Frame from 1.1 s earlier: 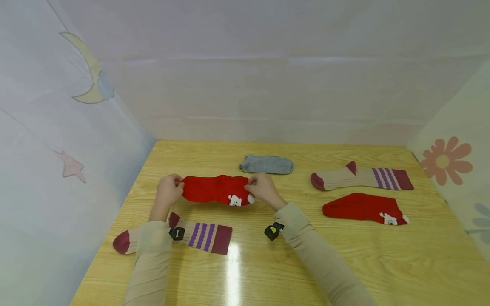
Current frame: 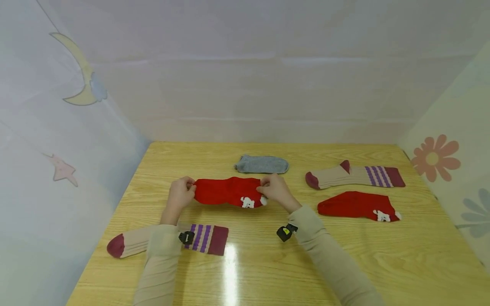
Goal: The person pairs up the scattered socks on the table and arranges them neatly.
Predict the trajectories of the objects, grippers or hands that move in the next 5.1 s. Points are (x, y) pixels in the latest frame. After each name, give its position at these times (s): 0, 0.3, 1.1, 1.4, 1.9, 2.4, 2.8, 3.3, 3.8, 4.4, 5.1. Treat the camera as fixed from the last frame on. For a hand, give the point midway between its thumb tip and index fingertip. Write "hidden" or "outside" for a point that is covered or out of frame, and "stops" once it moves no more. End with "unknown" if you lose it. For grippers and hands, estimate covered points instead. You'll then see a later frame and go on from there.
red sock with white bear: (229, 191) (235, 191) (246, 191) (252, 191) (258, 191) (261, 191) (262, 190) stops
left hand: (199, 185) (204, 185) (217, 186) (223, 185) (229, 185) (233, 185) (236, 184) (237, 185) (237, 185) (248, 187) (256, 187)
right hand: (263, 189) (268, 189) (280, 189) (285, 189) (290, 188) (293, 189) (294, 188) (297, 190) (297, 187) (305, 188) (318, 189)

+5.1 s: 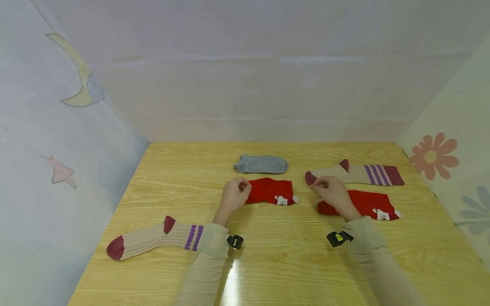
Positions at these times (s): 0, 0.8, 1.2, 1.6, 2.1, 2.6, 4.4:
left hand: (256, 187) (267, 192) (273, 195) (284, 195) (297, 200) (306, 205) (332, 206)
right hand: (318, 188) (342, 186) (356, 187) (366, 189) (376, 195) (389, 199) (399, 212)

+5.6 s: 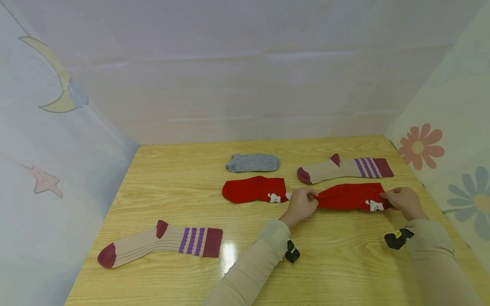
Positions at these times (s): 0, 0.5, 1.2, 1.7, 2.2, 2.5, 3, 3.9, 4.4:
red sock with white bear: (351, 197) (350, 195) (345, 193) (340, 189) (334, 188) (329, 188) (322, 187) (309, 186) (302, 185)
left hand: (324, 199) (321, 197) (314, 195) (306, 192) (298, 190) (294, 189) (286, 187) (274, 185) (267, 184)

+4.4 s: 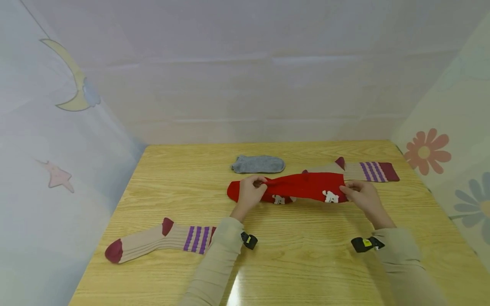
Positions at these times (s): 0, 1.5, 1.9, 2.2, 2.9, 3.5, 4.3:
red sock with white bear: (306, 186) (285, 182) (279, 181) (275, 181) (267, 180) (265, 182) (263, 185)
left hand: (272, 184) (250, 181) (244, 181) (241, 181) (234, 181) stops
right hand: (349, 188) (324, 183) (318, 182) (314, 182) (306, 181) (302, 181) (299, 185)

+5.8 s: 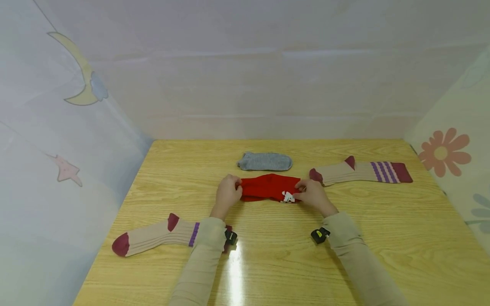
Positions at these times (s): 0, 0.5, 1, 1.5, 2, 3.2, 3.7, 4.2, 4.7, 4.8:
left hand: (246, 186) (247, 192) (247, 189) (247, 185) (248, 183) (228, 204) (216, 208) (201, 212) (181, 214) (175, 214)
right hand: (301, 192) (298, 194) (298, 190) (297, 187) (295, 189) (287, 211) (275, 219) (253, 223) (238, 222) (235, 223)

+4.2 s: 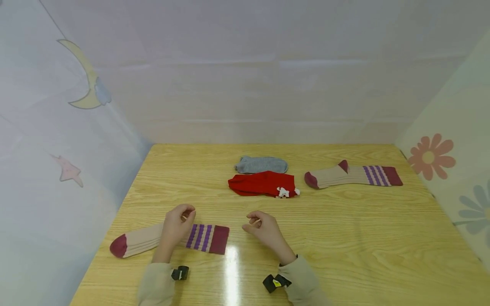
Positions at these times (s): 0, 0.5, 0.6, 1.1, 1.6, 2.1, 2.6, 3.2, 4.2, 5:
beige sock with purple stripes: (158, 236) (158, 236) (158, 236) (158, 236) (158, 236) (158, 236) (172, 233) (174, 230) (191, 221) (204, 213)
left hand: (199, 212) (179, 214) (173, 215) (150, 220) (133, 222) (128, 228) (122, 238) (118, 240) (135, 223) (149, 214)
right hand: (250, 223) (235, 222) (232, 223) (229, 225) (227, 228) (229, 234) (230, 237) (232, 232) (249, 224) (264, 217)

